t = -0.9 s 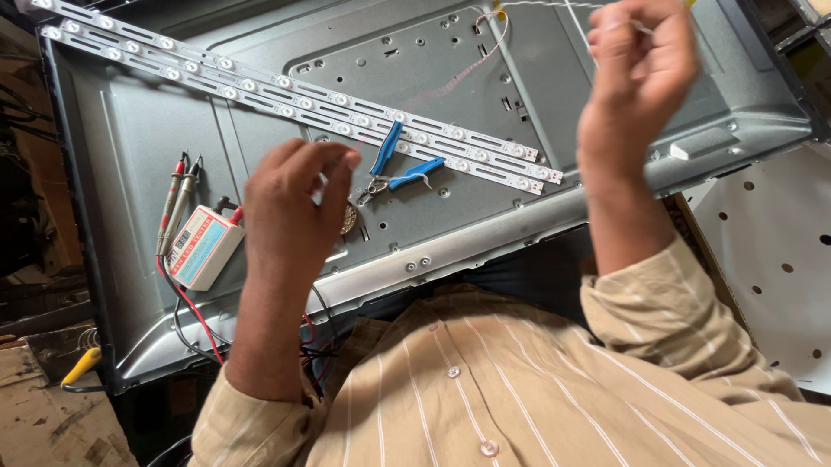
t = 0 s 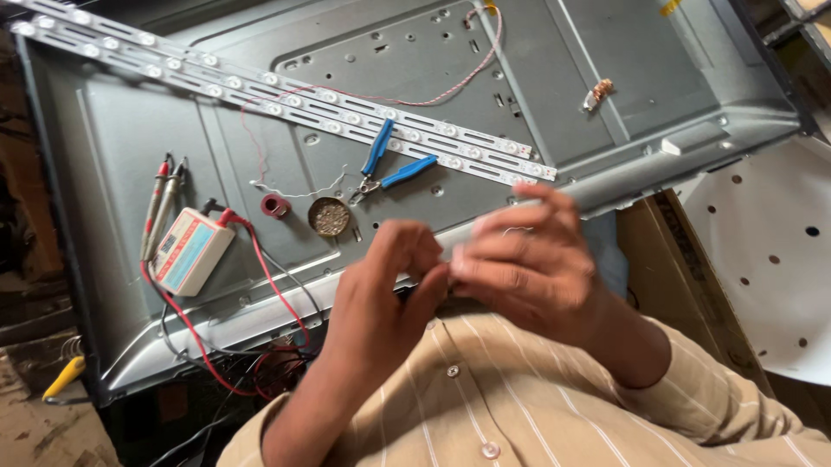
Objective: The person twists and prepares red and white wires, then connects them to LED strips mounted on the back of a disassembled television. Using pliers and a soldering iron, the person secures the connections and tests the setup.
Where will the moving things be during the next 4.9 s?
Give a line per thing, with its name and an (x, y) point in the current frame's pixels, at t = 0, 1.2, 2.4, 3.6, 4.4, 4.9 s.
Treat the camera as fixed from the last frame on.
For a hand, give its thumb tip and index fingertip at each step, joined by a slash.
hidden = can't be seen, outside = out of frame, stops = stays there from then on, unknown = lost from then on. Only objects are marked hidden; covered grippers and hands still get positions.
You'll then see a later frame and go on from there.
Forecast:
short white wire: (509, 232) (434, 214) (422, 297) (418, 193) stops
yellow soldering iron: (65, 376) (65, 376) (65, 376) (65, 376) (9, 407) outside
left hand: (446, 269)/(430, 246) (370, 265)/(361, 257) (393, 269)/(387, 279) (118, 315)/(124, 317) (9, 443)/(9, 423) outside
right hand: (457, 282)/(459, 257) (547, 194)/(555, 196) (441, 315)/(436, 314) (490, 209)/(499, 197) (687, 223)/(688, 212) (506, 442)/(530, 445)

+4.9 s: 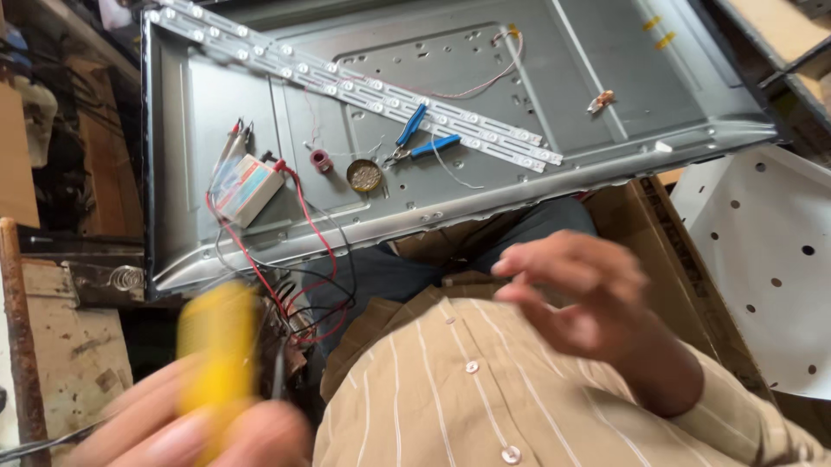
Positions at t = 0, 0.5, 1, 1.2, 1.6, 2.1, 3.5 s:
yellow soldering iron: (218, 357) (657, 207) (774, 139) (811, 118) (697, 118) (633, 79) (666, 112)
round flux tin: (364, 175) (364, 175) (364, 172) (395, 150) (536, 102) (523, 91) (523, 91)
red solder wire spool: (321, 161) (321, 161) (321, 161) (321, 161) (321, 161) (321, 161) (499, 128)
left hand: (266, 347)/(235, 374) (456, 219)/(463, 188) (374, 185)/(350, 136) (405, 172)/(390, 115) (532, 127)/(530, 81) (445, 107)/(435, 69) (512, 125)/(508, 110)
right hand: (500, 291)/(518, 255) (658, 185)/(642, 180) outside/(802, 174) (818, 142)/(789, 143) (712, 115)/(700, 100) (607, 82)/(653, 75) (656, 111)/(722, 90)

